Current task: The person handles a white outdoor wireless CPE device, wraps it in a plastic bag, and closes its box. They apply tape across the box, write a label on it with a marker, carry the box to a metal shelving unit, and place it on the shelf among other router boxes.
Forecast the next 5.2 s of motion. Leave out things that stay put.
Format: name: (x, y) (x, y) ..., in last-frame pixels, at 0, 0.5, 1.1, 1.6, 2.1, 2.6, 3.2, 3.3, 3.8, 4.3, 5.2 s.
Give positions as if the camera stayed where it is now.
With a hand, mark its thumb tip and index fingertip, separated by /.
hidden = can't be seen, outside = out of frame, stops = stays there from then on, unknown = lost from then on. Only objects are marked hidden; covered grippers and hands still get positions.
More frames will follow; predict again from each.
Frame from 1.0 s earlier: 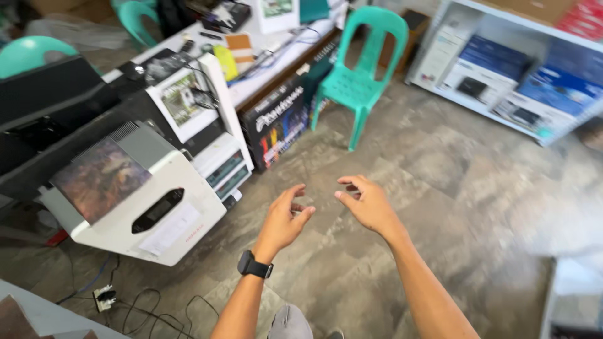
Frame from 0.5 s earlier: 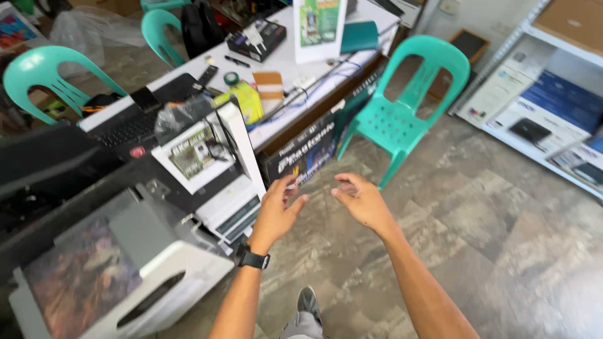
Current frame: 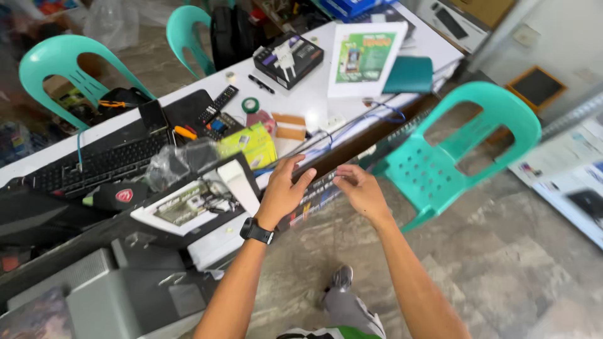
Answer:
black Comfast box with masking tape labels: (288, 59) (288, 59) (290, 56) (290, 55) (275, 27) (364, 17) outside outside hidden hidden hidden
left hand: (311, 173)/(302, 156) (302, 97)/(294, 79) (283, 72)/(273, 60) (279, 75)/(261, 62) (279, 65)/(247, 30) (354, 15)/outside (574, 337)/outside outside unknown
right hand: (337, 184)/(338, 174) (303, 109)/(305, 101) (284, 96)/(295, 86) (295, 79)/(306, 78) (292, 39)/(291, 34) outside outside outside unknown

